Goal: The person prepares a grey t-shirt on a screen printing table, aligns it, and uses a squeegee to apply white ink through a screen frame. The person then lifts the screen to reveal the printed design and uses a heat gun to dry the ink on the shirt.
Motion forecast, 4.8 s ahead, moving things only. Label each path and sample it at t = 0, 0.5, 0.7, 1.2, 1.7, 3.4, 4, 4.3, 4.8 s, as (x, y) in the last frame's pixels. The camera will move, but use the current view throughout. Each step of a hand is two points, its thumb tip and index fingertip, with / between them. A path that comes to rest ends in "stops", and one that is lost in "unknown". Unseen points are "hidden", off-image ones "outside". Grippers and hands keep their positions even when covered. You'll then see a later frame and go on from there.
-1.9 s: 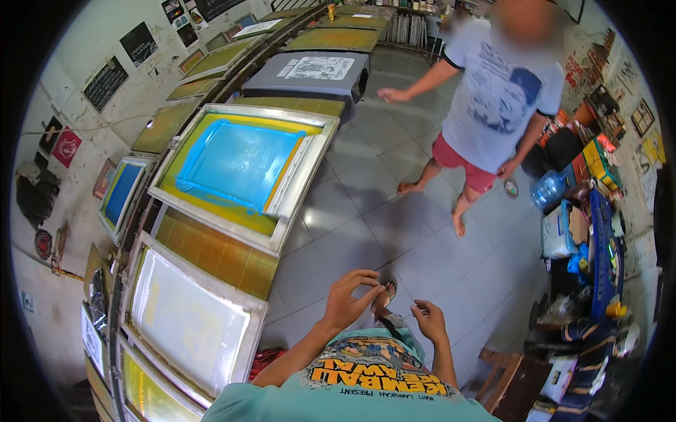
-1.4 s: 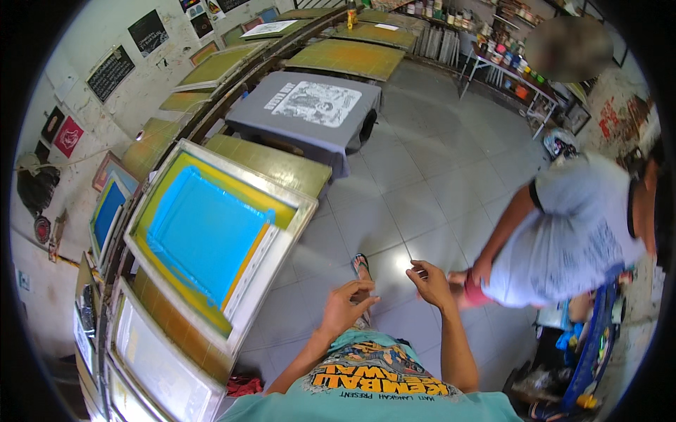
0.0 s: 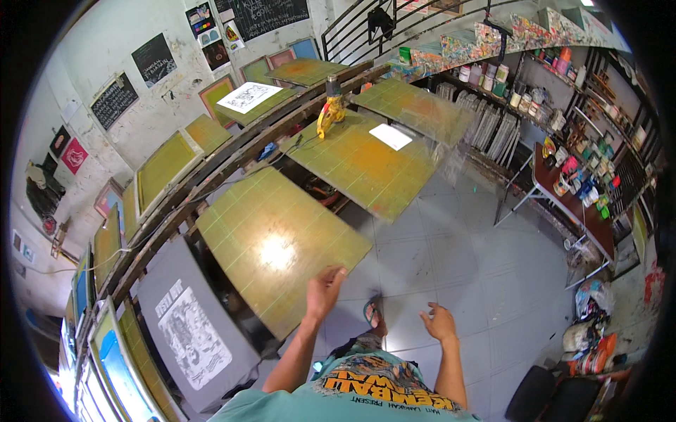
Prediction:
yellow heat gun: (332, 110) (332, 110) (332, 110) (339, 118) (340, 122) stops
left hand: (343, 271)/(342, 265) (327, 159)/(321, 159) (316, 131)/(306, 130) (340, 139)/(333, 144) (344, 145)/(336, 150) (338, 380)/(335, 376) outside outside (188, 396)/(180, 398)
right hand: (420, 313)/(430, 303) (394, 186)/(391, 176) (374, 151)/(375, 142) (340, 138)/(346, 111) (340, 143)/(344, 121) (301, 247)/(299, 247) (260, 251)/(261, 251) (244, 260)/(253, 254) (284, 238)/(301, 224)

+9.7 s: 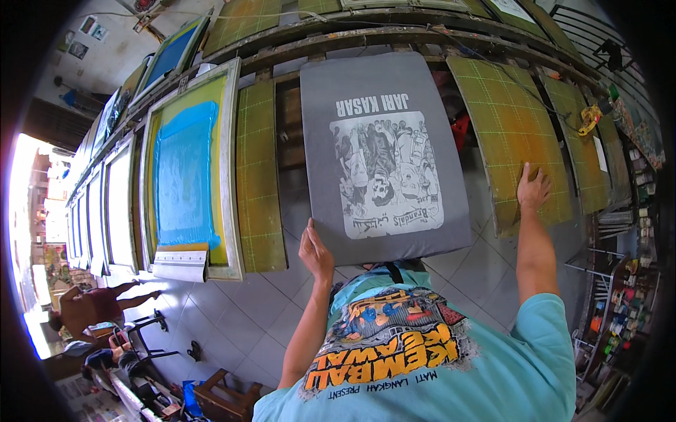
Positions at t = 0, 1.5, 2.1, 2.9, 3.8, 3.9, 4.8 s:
left hand: (309, 229)/(310, 219) (310, 227)/(311, 220) (310, 227)/(310, 219) (310, 228)/(311, 221) (312, 229)/(312, 221) (313, 228)/(314, 221) (283, 364)/(287, 360)

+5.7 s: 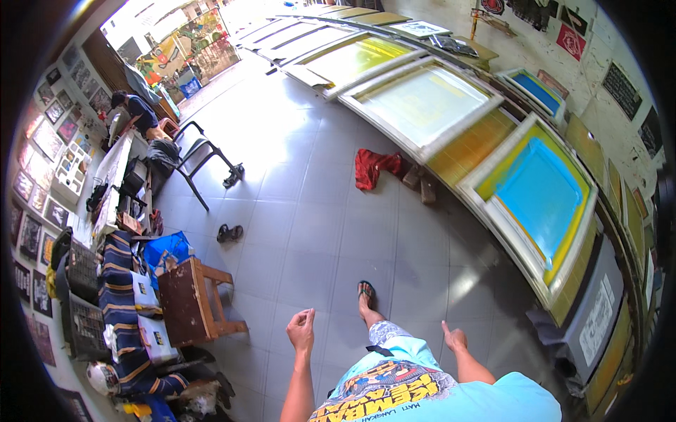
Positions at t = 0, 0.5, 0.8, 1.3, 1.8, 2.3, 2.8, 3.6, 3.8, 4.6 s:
metal screen frame with white ink: (306, 42) (306, 42) (306, 42) (306, 42) (306, 42) (303, 43) (297, 36) (271, 68) (268, 91) (281, 333)
left hand: (309, 312)/(310, 312) (261, 262)/(264, 262) (228, 222)/(231, 223) (231, 114)/(233, 116) (244, 62)/(247, 66) (259, 65)/(263, 71) (252, 58)/(256, 61) (265, 64)/(262, 71) (273, 75)/(270, 81) (343, 266)/(351, 270)
right hand: (441, 325)/(450, 337) (359, 225)/(366, 234) (286, 164)/(301, 176) (268, 99)/(272, 109) (283, 56)/(299, 59) (306, 60)/(317, 69) (303, 53)/(306, 66) (221, 140)/(229, 148) (206, 180)/(219, 196) (182, 329)/(200, 337)

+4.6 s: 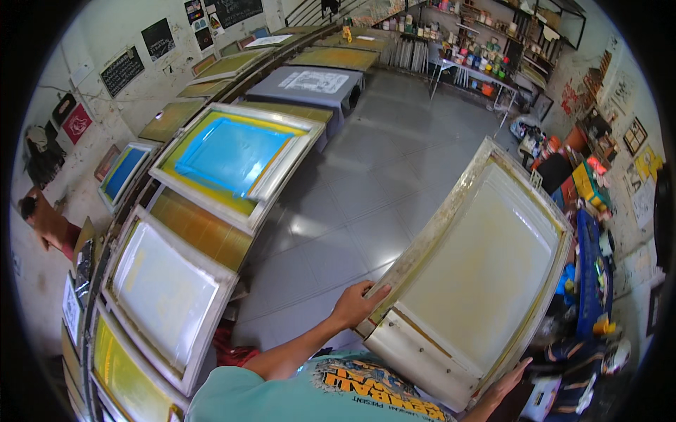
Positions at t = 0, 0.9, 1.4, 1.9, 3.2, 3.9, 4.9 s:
metal screen frame with white ink: (481, 269) (398, 82) (330, 82) (313, 84) stops
metal squeegee with white ink: (420, 359) (420, 359) (420, 359) (420, 359) (350, 83) (282, 76) (283, 78)
left hand: (389, 288)/(380, 289) (359, 116)/(359, 132) (326, 111)/(337, 122) (324, 105)/(335, 111) (346, 97)/(338, 92) (271, 88)/(268, 85) (272, 90)/(270, 86)
right hand: (531, 359)/(519, 352) (472, 107)/(467, 115) (373, 67)/(373, 76) (344, 61)/(346, 70) (358, 72)/(356, 72) (294, 66)/(293, 67) (297, 69)/(294, 68)

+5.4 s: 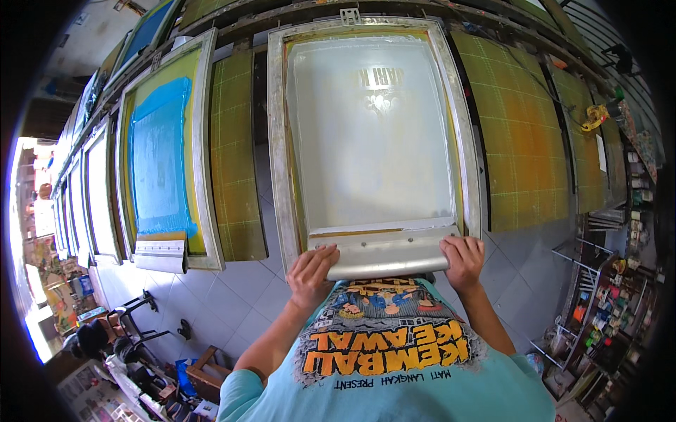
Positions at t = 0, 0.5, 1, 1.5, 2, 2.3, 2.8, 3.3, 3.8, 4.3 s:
metal squeegee with white ink: (386, 255) (383, 222) (360, 35) (387, 261) (366, 50) (380, 166) (390, 267) (376, 193) (361, 53) (387, 270)
left hand: (333, 264)/(335, 253) (322, 233)/(334, 217) (318, 55)/(310, 41) (328, 258)/(336, 248) (318, 59)/(315, 48) (317, 180)/(325, 162) (335, 276)/(337, 265) (316, 202)/(326, 183) (313, 75)/(308, 57) (331, 282)/(334, 267)
right hand: (447, 247)/(446, 243) (442, 210)/(441, 207) (414, 48)/(414, 38) (448, 243)/(447, 242) (425, 55)/(421, 47) (450, 167)/(444, 161) (455, 261)/(451, 257) (439, 198)/(438, 193) (417, 74)/(418, 62) (448, 262)/(446, 255)

